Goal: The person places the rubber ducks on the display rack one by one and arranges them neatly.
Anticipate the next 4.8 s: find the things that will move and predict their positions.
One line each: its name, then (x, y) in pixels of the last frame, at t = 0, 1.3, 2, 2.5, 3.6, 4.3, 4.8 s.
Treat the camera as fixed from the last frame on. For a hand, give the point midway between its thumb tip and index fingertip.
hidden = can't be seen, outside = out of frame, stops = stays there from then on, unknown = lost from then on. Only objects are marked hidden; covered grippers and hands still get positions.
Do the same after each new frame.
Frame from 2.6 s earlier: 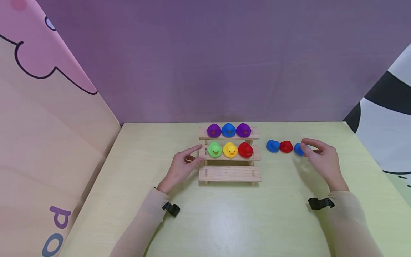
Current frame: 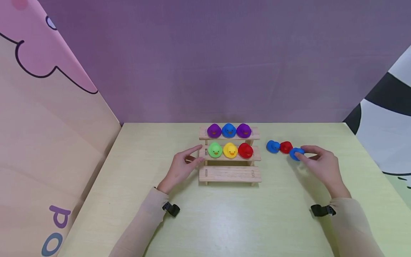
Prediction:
blue rubber duck: (297, 154) (271, 165) (258, 170) (243, 169) (219, 172) (216, 172) (216, 172)
right hand: (302, 149) (279, 163) (265, 168) (251, 168) (225, 171) (221, 170) (221, 170)

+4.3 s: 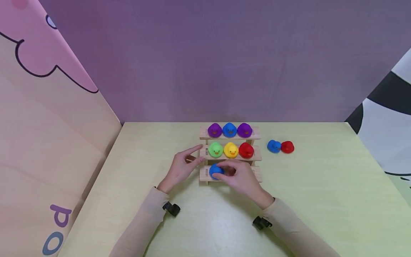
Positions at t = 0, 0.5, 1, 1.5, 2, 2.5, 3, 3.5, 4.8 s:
right hand: (222, 170) (222, 170) (224, 170) (231, 169) (239, 168) (247, 168) (257, 165) (273, 156) (294, 142)

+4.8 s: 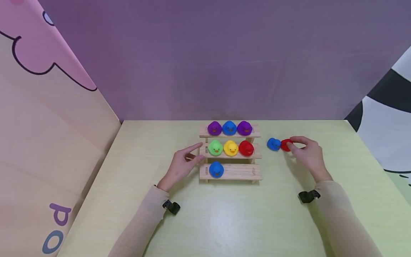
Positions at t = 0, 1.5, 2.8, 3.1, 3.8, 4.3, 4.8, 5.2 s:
red rubber duck: (287, 145) (288, 144) (271, 159) (264, 164) (255, 169) (247, 169) (240, 170) (235, 170)
right hand: (293, 140) (294, 140) (280, 156) (273, 162) (265, 167) (257, 168) (249, 169) (244, 169)

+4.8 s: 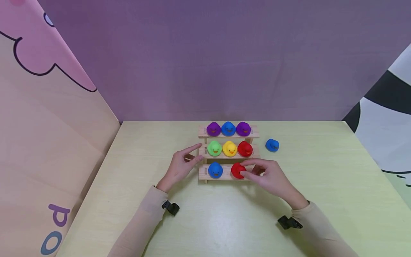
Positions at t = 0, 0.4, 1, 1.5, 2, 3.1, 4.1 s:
right hand: (248, 169) (243, 169) (240, 169) (239, 169) (243, 168) (272, 150) (282, 140)

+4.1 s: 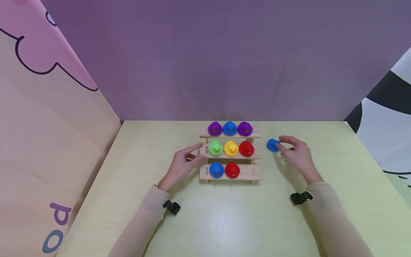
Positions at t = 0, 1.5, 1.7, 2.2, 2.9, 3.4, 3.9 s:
blue rubber duck: (274, 145) (274, 146) (274, 146) (272, 149) (270, 156) (269, 160) (264, 163)
right hand: (283, 140) (281, 142) (281, 143) (279, 145) (278, 152) (276, 156) (271, 160)

